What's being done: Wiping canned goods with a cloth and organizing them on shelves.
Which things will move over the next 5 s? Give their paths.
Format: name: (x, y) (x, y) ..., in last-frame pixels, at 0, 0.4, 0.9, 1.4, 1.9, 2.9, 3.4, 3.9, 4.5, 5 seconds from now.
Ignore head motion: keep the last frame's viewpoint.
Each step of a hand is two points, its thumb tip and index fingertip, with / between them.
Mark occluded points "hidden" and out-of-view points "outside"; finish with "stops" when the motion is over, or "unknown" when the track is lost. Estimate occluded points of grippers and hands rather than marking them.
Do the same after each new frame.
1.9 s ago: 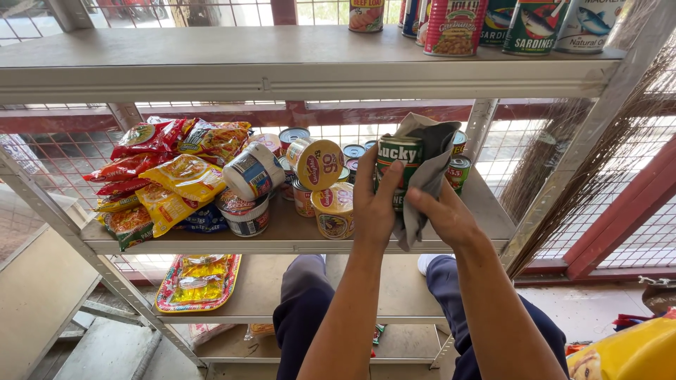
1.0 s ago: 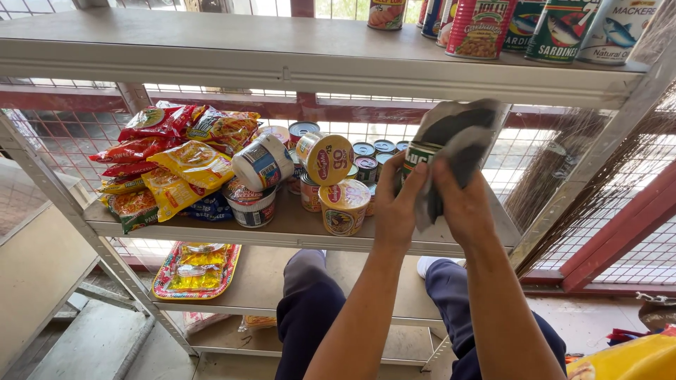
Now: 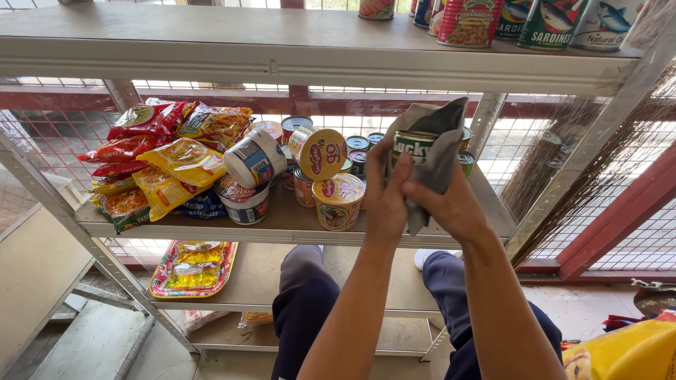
green Lucky 7 sardines can: (412, 158) (433, 170) (408, 169) (411, 163) (395, 169) (398, 169) (420, 187) (424, 187) (408, 184) (407, 183)
gray cleaning cloth: (437, 153) (477, 136) (434, 152) (431, 156) (418, 164) (421, 165) (457, 144) (463, 139) (440, 141) (430, 144)
left hand: (405, 156)/(398, 143) (413, 156)/(420, 151) (387, 151)/(397, 153) (388, 152)/(404, 151) (388, 150)/(392, 163) (378, 152)/(392, 156) (396, 148)/(415, 142) (392, 156)/(413, 144) (383, 154)/(405, 144) (418, 169)/(405, 147)
right hand: (398, 176)/(411, 158) (481, 133)/(455, 157) (415, 153)/(421, 169) (393, 164)/(419, 147) (375, 187)/(401, 165) (384, 186)/(404, 156) (451, 145)/(440, 149) (455, 139)/(439, 155) (417, 159)/(418, 164) (427, 150)/(408, 149)

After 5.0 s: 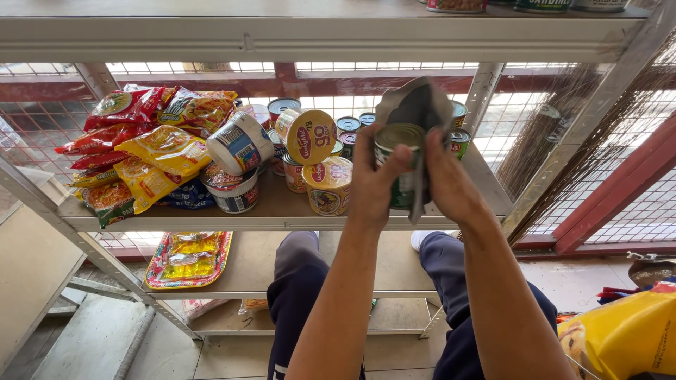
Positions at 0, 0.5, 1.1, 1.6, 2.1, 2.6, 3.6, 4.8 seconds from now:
green Lucky 7 sardines can: (399, 164) (396, 162) (404, 160) (405, 165) (396, 163) (408, 162) (398, 145) (414, 165)
gray cleaning cloth: (423, 121) (426, 132) (441, 116) (446, 113) (429, 121) (442, 111) (460, 104) (440, 119)
left hand: (409, 149)/(396, 125) (380, 135)/(405, 136) (379, 134)/(402, 127) (375, 131)/(404, 133) (386, 135)/(402, 127) (406, 147)/(404, 117) (420, 162)/(389, 116) (436, 186)/(429, 137)
right hand: (419, 127)/(400, 129) (412, 130)/(407, 162) (426, 119)/(419, 150) (415, 119)/(418, 148) (408, 124)/(409, 153) (438, 108)/(428, 142) (467, 125)/(442, 115) (409, 166)/(423, 121)

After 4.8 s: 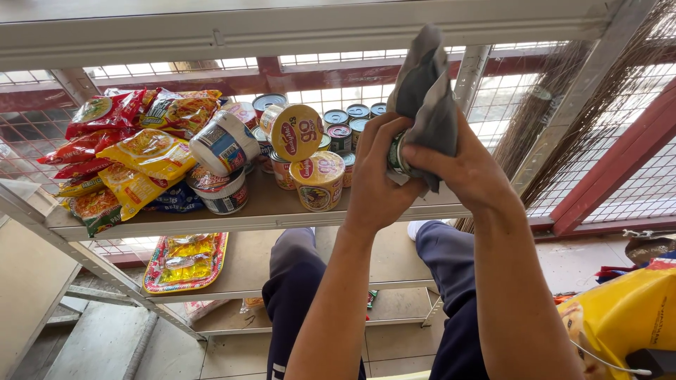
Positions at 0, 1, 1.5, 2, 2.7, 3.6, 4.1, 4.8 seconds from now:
green Lucky 7 sardines can: (402, 153) (409, 155) (403, 151) (391, 155) (400, 158) (393, 150) (350, 143) (363, 148)
gray cleaning cloth: (428, 106) (435, 103) (426, 104) (418, 120) (431, 109) (429, 110) (380, 158) (397, 118)
left hand: (426, 174)/(417, 124) (428, 177)/(421, 126) (419, 173)/(412, 120) (415, 169)/(408, 124) (415, 172)/(412, 127) (418, 168)/(401, 121) (326, 117)/(354, 123) (346, 116)/(375, 133)
right hand: (397, 155)/(411, 108) (430, 141)/(420, 130) (422, 149)/(416, 138) (400, 159)/(428, 76) (402, 141)/(424, 98) (401, 141)/(412, 121) (353, 195)/(365, 120) (371, 135)/(384, 106)

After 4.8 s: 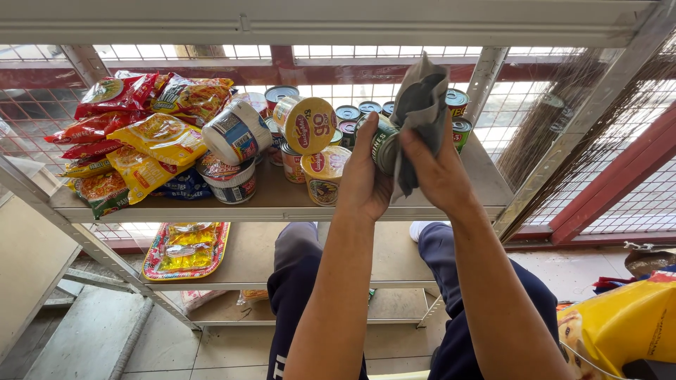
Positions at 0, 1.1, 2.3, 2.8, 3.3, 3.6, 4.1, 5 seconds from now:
green Lucky 7 sardines can: (382, 145) (385, 135) outside outside outside outside outside outside
gray cleaning cloth: (419, 116) (442, 129) (383, 171) (354, 188) (361, 193) (364, 195) (370, 199) (516, 124)
left hand: (367, 111)/(395, 130) (410, 140)/(383, 117) outside outside outside outside outside (476, 143)/(471, 127)
right hand: (392, 132)/(406, 103) (414, 158)/(435, 122) (391, 188)/(379, 167) (386, 189)/(370, 183) (384, 196)/(371, 194) (389, 196)/(371, 194) (396, 197)/(374, 193) (517, 111)/(517, 120)

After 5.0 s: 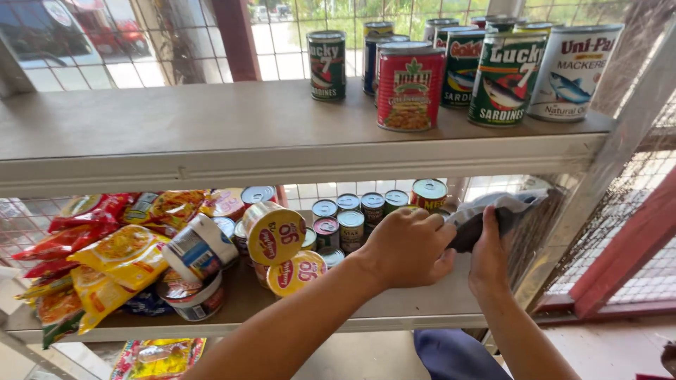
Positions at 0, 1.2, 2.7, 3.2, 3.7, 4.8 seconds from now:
gray cleaning cloth: (491, 216) (507, 218) (366, 249) (356, 243) (357, 245) (389, 239)
left hand: (445, 249)/(438, 230) (420, 234)/(423, 214) (351, 241)/(346, 235) (337, 238)/(331, 232) (331, 238)/(325, 229) (343, 235)/(360, 224)
right hand: (488, 207)/(494, 210) (507, 209)/(511, 212) (391, 311)/(401, 214) unknown

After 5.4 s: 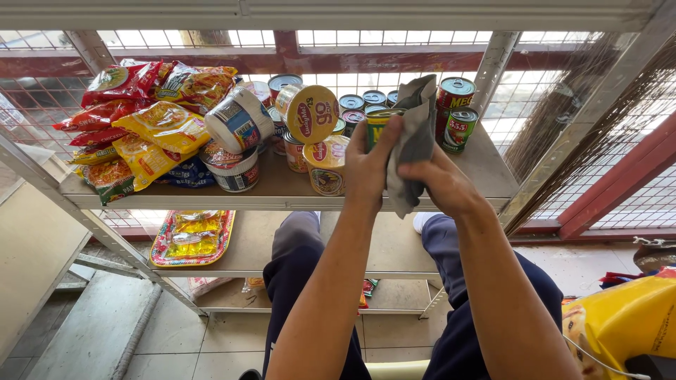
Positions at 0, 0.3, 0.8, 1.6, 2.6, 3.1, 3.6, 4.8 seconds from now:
gray cleaning cloth: (412, 139) (439, 116) (433, 114) (431, 123) (438, 121) (447, 114) (452, 111) (436, 137)
green Mega can with yellow lid: (380, 137) (398, 133) (401, 140) (402, 145) (406, 144) (414, 147) (418, 147) (405, 143)
left hand: (398, 121)/(390, 119) (415, 134)/(396, 107) (434, 159)/(409, 114) (423, 160)/(412, 119) (427, 164)/(417, 118) (434, 165)/(425, 122) (438, 171)/(433, 123) (424, 165)/(419, 119)
right hand: (394, 162)/(396, 137) (423, 112)/(418, 132) (417, 136)/(428, 107) (401, 148)/(416, 126) (419, 127)/(438, 111) (428, 140)/(436, 131) (426, 134)/(438, 128) (412, 154)/(427, 131)

